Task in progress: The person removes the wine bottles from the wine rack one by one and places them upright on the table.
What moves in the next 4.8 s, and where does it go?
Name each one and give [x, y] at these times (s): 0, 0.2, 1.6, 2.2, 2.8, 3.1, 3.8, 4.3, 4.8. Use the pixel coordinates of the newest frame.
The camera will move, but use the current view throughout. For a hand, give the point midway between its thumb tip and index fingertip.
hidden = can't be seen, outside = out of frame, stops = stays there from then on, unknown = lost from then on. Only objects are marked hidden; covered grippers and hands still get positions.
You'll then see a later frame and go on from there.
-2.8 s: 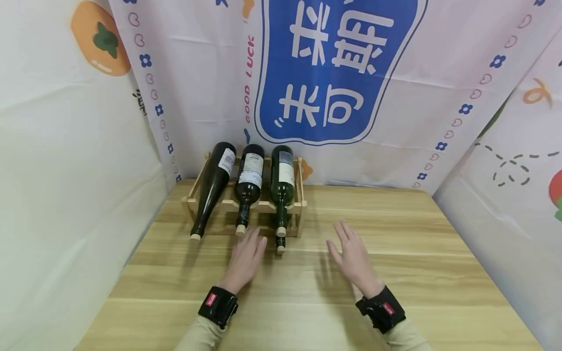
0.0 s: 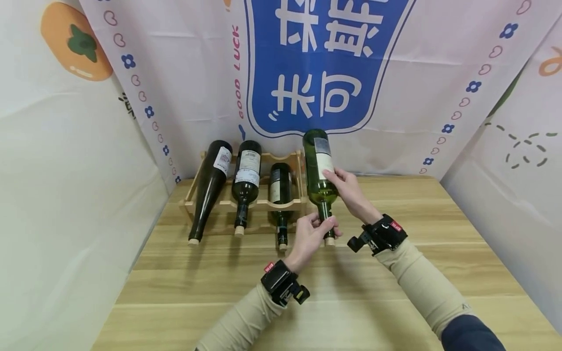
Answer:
green wine bottle with cream and grey label: [321, 178] [325, 181] [350, 185] [359, 190] [366, 193] [368, 193] [374, 194] [377, 195] [380, 195]
left hand: [328, 218] [333, 221] [359, 225] [368, 230] [375, 233] [378, 233] [384, 233] [387, 235] [390, 235]
right hand: [316, 171] [320, 172] [346, 176] [356, 180] [363, 183] [366, 184] [372, 184] [376, 185] [379, 185]

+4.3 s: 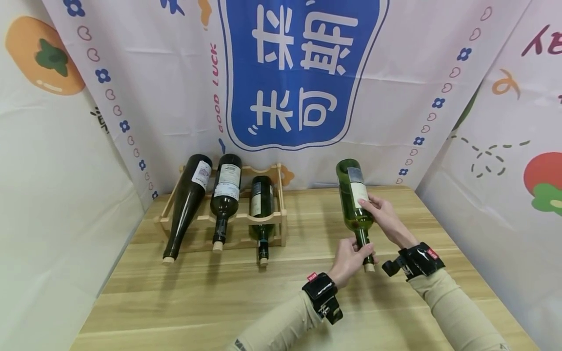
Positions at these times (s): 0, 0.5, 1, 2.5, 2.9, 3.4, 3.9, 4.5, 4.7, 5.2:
green wine bottle with cream and grey label: [355, 206] [357, 206] [362, 200] [375, 187] [383, 181] [385, 191] [383, 191] [380, 197] stops
left hand: [366, 245] [368, 245] [370, 233] [348, 198] [357, 204] [365, 211] [365, 212] [363, 217] stops
right hand: [353, 196] [357, 196] [368, 210] [373, 177] [379, 162] [385, 166] [383, 167] [377, 174] [376, 176] [372, 178]

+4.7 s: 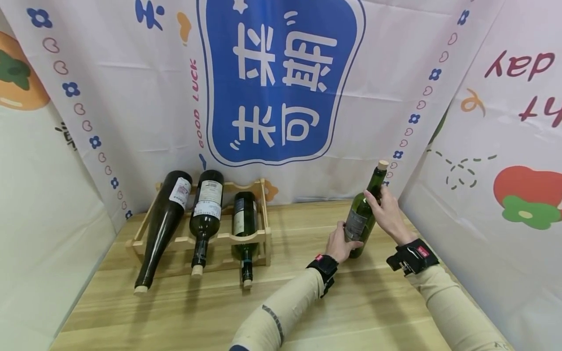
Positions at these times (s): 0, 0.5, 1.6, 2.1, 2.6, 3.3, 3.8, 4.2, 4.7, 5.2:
left hand: [347, 232] [346, 234] [321, 233] [313, 249] [293, 259] [263, 264] [245, 263] [232, 263] [214, 265] [200, 254]
right hand: [359, 190] [356, 192] [364, 210] [342, 247] [320, 247] [297, 245] [288, 244] stops

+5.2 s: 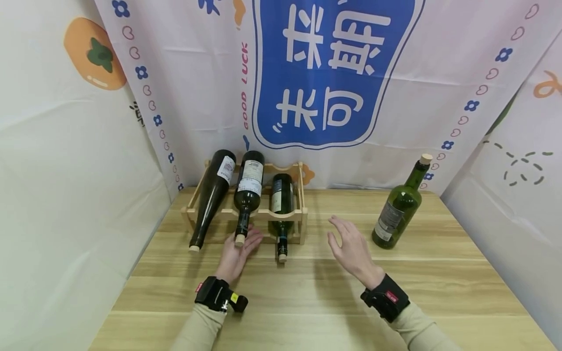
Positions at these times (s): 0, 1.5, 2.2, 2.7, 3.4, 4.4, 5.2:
dark wine bottle with white label and black neck foil: [249, 190] [249, 190] [260, 179] [282, 176] [314, 184] [331, 191] [346, 191]
left hand: [242, 225] [242, 216] [254, 210] [275, 211] [302, 217] [310, 194] [328, 203]
right hand: [321, 225] [315, 231] [276, 207] [268, 201] [289, 204] [316, 204] [339, 183]

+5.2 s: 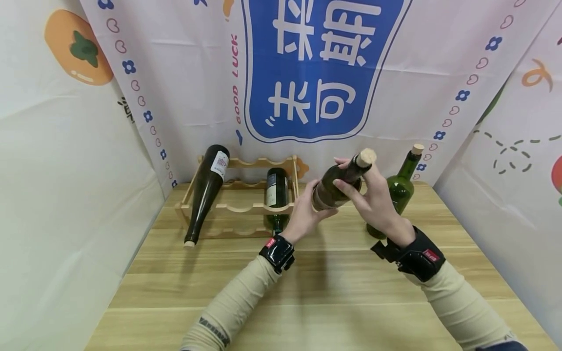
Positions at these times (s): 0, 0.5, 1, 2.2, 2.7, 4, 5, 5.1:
dark wine bottle with white label and black neck foil: [339, 183] [346, 189] [355, 194] [382, 200] [387, 200] [398, 204] [403, 206] [404, 207]
left hand: [322, 195] [330, 211] [337, 215] [364, 222] [369, 222] [382, 225] [386, 226] [387, 227]
right hand: [332, 174] [342, 163] [353, 167] [382, 171] [387, 172] [399, 175] [402, 178] [403, 178]

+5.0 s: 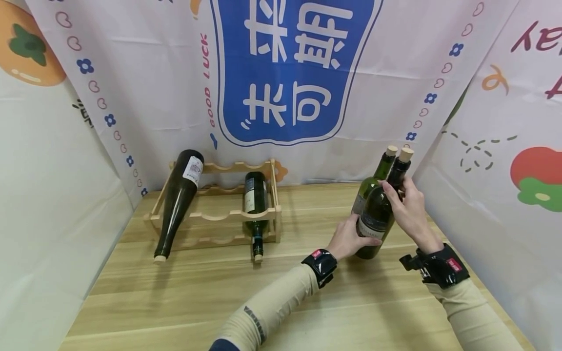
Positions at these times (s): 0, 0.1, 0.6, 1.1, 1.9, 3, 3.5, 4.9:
dark wine bottle with white label and black neck foil: [380, 208] [381, 208] [385, 210] [386, 213] [386, 214] [386, 219] stops
left hand: [365, 228] [365, 228] [369, 231] [370, 232] [371, 232] [370, 236] [370, 237] [349, 236]
right hand: [378, 180] [379, 180] [384, 184] [386, 187] [386, 189] [384, 194] [385, 196] [379, 250]

